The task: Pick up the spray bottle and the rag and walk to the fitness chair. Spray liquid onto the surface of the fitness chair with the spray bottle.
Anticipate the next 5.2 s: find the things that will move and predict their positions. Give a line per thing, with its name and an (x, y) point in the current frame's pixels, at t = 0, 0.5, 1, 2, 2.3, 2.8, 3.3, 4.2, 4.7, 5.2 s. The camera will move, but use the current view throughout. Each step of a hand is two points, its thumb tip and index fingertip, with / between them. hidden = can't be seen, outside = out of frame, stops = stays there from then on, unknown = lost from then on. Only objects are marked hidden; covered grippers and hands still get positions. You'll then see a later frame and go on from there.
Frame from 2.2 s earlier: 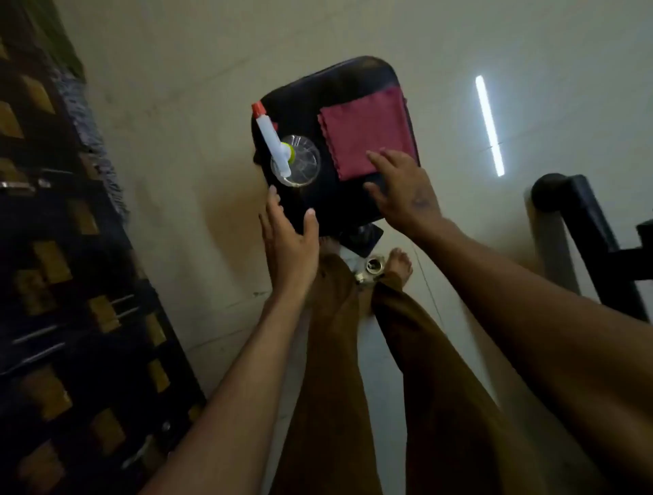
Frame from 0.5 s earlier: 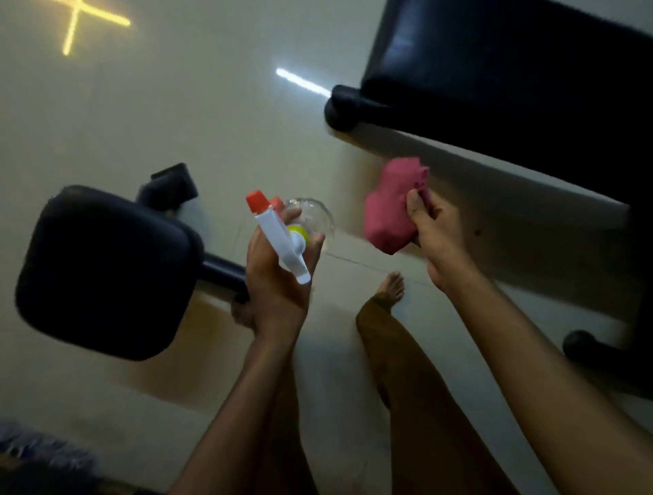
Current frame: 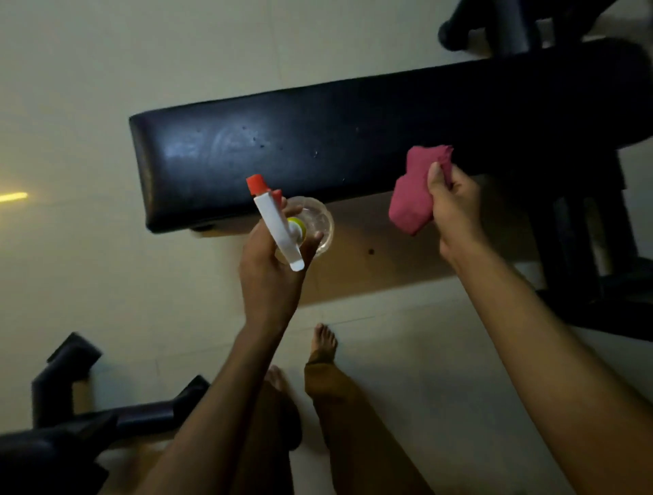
clear spray bottle with white and red trigger: (294, 228) (333, 124) (333, 120) (362, 92) (359, 112) (349, 98) (306, 121) (322, 177) (353, 169) (382, 158)
pink rag: (418, 188) (399, 99) (380, 118) (432, 130) stops
left hand: (314, 232)/(293, 202) (348, 139)/(331, 117) (340, 147)/(329, 107) (364, 124)/(355, 74) (365, 133)/(348, 108) (348, 154)/(316, 130) (260, 182)/(217, 170) (252, 205)/(203, 191) (271, 196)/(233, 173) (290, 162)/(252, 134)
right hand: (434, 165)/(421, 167) (382, 128)/(388, 106) (386, 139)/(384, 106) (452, 110)/(456, 109) (456, 103)/(460, 93) (337, 124)/(336, 90) (271, 113)/(276, 122) (291, 183)/(300, 190) (325, 166)/(329, 169) (354, 153)/(360, 160)

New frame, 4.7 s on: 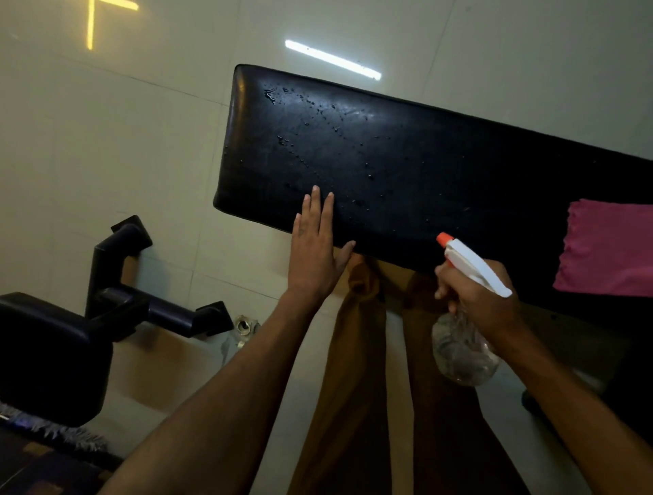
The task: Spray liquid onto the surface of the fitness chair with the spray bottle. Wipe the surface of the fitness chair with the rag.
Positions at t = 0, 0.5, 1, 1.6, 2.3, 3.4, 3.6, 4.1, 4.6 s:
clear spray bottle with white and red trigger: (467, 316) (492, 318) (515, 357) (544, 366) (585, 362) outside stops
pink rag: (609, 248) (609, 248) (609, 248) (609, 248) (609, 248) (609, 248) (609, 248) (618, 243) (581, 191)
left hand: (353, 241)/(325, 195) (396, 211)/(370, 156) (420, 237)/(405, 177) (451, 252)/(453, 187) (452, 253)/(472, 194) (503, 250)/(532, 197) (497, 246)/(521, 192) (488, 251)/(501, 198) (429, 249)/(425, 202)
right hand: (434, 268)/(437, 279) (481, 269)/(483, 285) (511, 307)/(514, 325) (572, 317)/(576, 338) outside outside (635, 293)/(642, 301) (637, 272)/(651, 280) (631, 187)/(642, 179)

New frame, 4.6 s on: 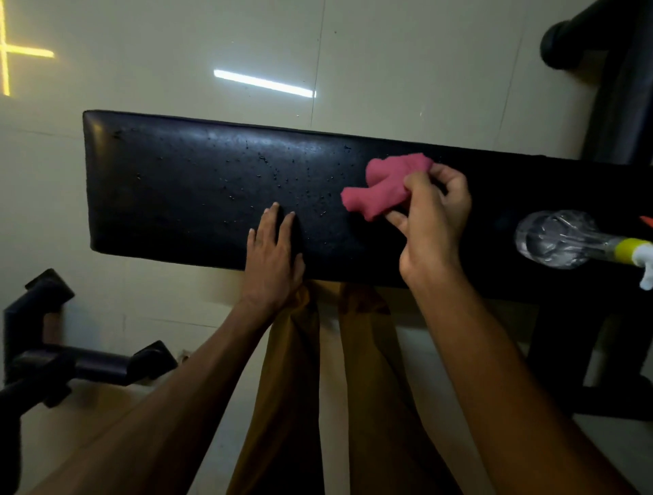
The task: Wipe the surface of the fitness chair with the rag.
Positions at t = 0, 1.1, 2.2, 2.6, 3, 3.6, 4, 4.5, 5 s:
pink rag: (388, 185) (321, 172) (387, 234) (379, 186) (337, 161) (171, 148) (178, 154) (119, 142) (112, 201)
left hand: (299, 255)/(286, 213) (252, 210)/(229, 175) (253, 210)/(229, 175) (252, 210)/(228, 174) (229, 205)/(209, 171) (148, 208)/(115, 181) (216, 168)/(190, 121) (151, 136)/(109, 105) (122, 186)/(80, 189)
right hand: (408, 177)/(420, 169) (295, 197)/(303, 164) (373, 241)/(394, 221) (360, 194)/(378, 168) (319, 165)/(336, 136) (149, 179)/(151, 146) (265, 188)/(277, 149) stops

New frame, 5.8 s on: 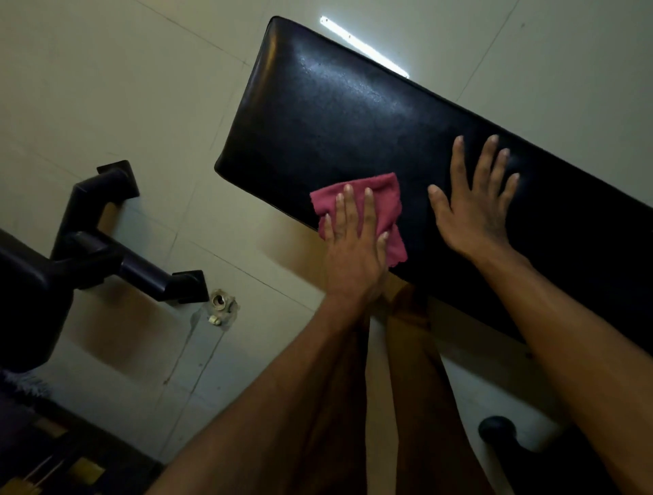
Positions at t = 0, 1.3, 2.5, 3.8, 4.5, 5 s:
pink rag: (359, 216) (441, 236) (496, 138) (623, 278) outside (583, 223)
left hand: (384, 229)/(361, 192) (359, 205)/(347, 161) (382, 219)/(386, 173) (447, 255)/(464, 209) (456, 252)/(467, 207) (464, 253)/(473, 203)
right hand: (433, 186)/(462, 140) (410, 252)/(420, 205) (458, 128)/(493, 98) (607, 253)/(643, 245) outside (540, 217)/(566, 183)

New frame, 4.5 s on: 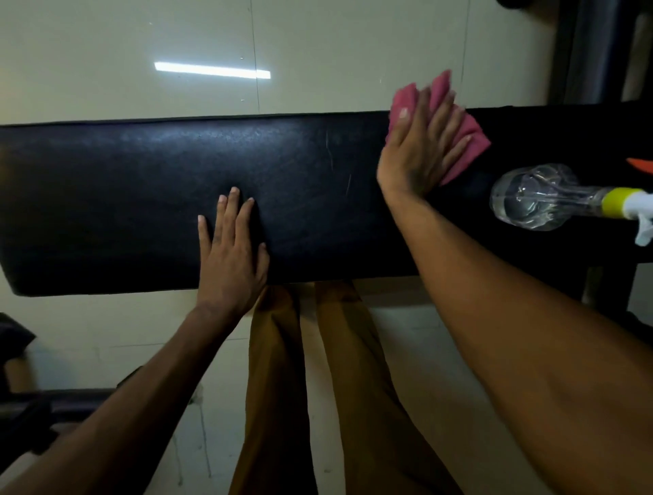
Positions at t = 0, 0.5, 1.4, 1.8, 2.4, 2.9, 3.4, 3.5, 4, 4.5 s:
pink rag: (436, 128) (338, 158) (123, 140) outside outside (119, 252) (240, 222) (234, 226) (351, 211) (426, 200)
left hand: (262, 240)/(244, 199) (264, 239)/(241, 194) (104, 277)/(70, 241) (57, 306)/(35, 279) (44, 229)/(5, 198) (160, 250)/(119, 226) (231, 267)/(239, 219) (172, 249)/(160, 203) (194, 242)/(172, 197) (275, 218)/(256, 169)
right hand: (410, 113)/(435, 87) (302, 173)/(306, 132) (84, 151)/(95, 109) outside (228, 215)/(225, 172) (286, 209)/(291, 169) (316, 196)/(314, 153) (256, 229)/(240, 189) (310, 231)/(328, 185) (387, 193)/(414, 163)

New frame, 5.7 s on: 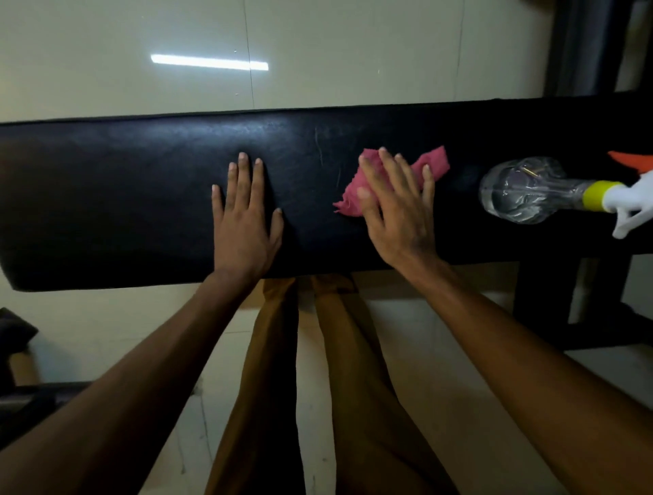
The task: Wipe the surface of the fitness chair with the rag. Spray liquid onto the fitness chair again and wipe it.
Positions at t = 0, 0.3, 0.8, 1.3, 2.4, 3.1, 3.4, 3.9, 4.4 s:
clear spray bottle with white and red trigger: (566, 193) (566, 193) (566, 193) (566, 193) (566, 193) (566, 193) (566, 193) (480, 171) (462, 291)
pink rag: (390, 182) (378, 189) (362, 222) (360, 163) (334, 221) (294, 199) stops
left hand: (277, 205)/(251, 160) (273, 207)/(251, 160) (273, 207)/(251, 160) (273, 208)/(251, 161) (267, 206)/(250, 160) (273, 235)/(266, 182) (380, 241)/(381, 190) (415, 221)/(407, 171) (430, 221)/(418, 174)
right hand: (364, 188)/(367, 154) (387, 191)/(408, 163) (356, 230)/(370, 214) (323, 203)/(337, 139) (294, 235)/(310, 196) (425, 250)/(443, 225) (538, 220)/(630, 208) (590, 119)/(582, 131) (508, 248)/(518, 262)

